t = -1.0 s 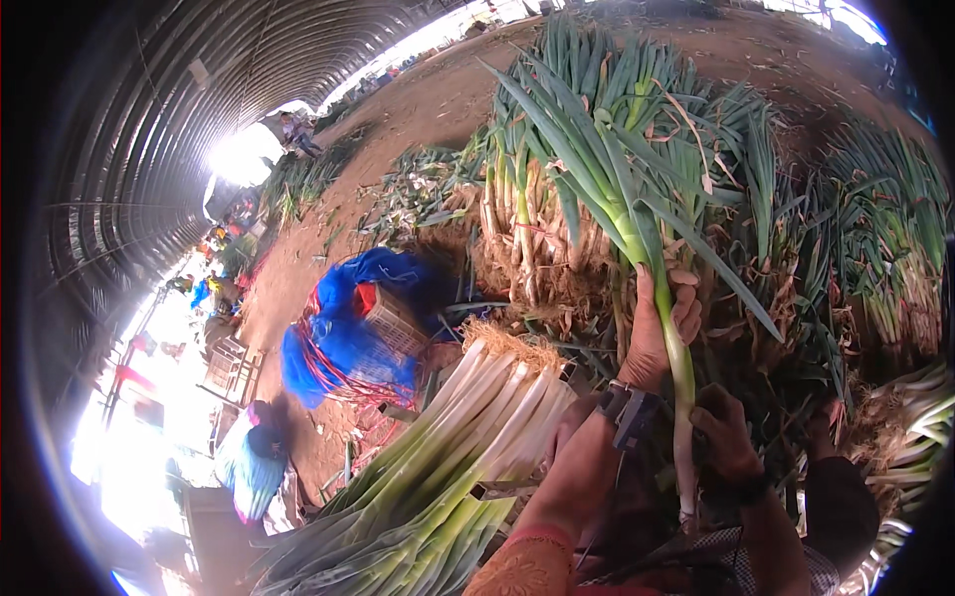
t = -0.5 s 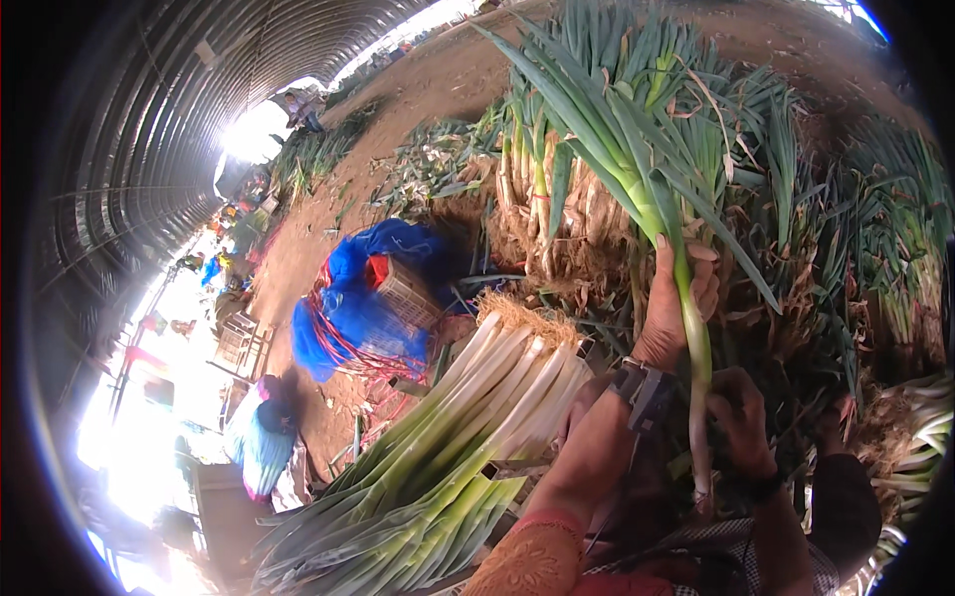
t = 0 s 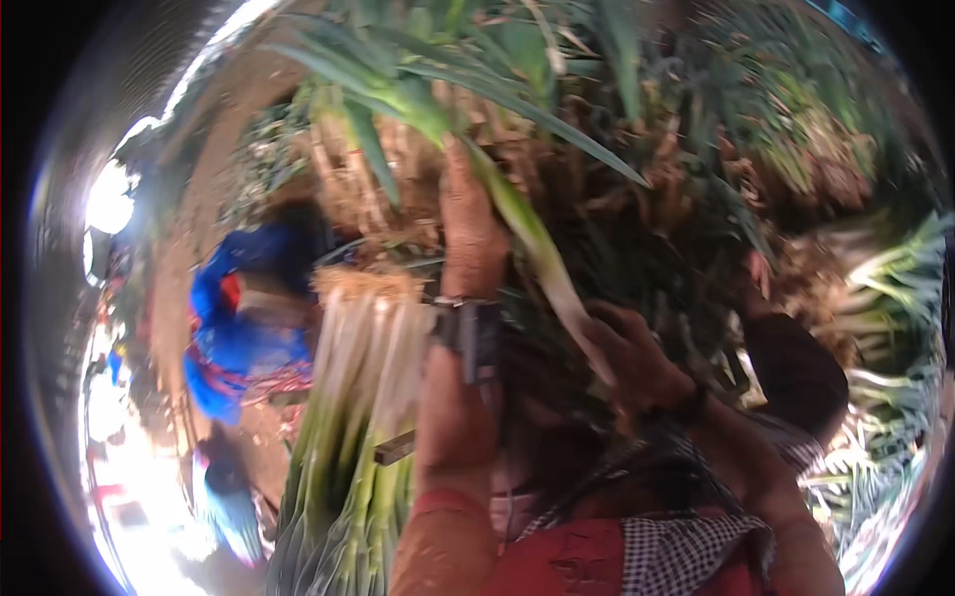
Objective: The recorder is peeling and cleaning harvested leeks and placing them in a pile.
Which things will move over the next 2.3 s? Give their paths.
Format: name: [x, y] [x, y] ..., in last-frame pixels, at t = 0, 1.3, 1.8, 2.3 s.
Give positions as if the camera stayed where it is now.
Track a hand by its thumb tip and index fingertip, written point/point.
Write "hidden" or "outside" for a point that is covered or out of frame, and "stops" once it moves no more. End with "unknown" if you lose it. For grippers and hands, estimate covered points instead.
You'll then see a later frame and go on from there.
leek with green leaves: [475, 161] [460, 207] [465, 200] [440, 189]
left hand: [445, 137]/[495, 153] [421, 164]/[427, 169] [408, 151]/[406, 152] [408, 146]/[380, 145]
right hand: [584, 336]/[574, 329] [602, 336]/[600, 319] [667, 306]/[683, 303] [584, 271]/[582, 221]

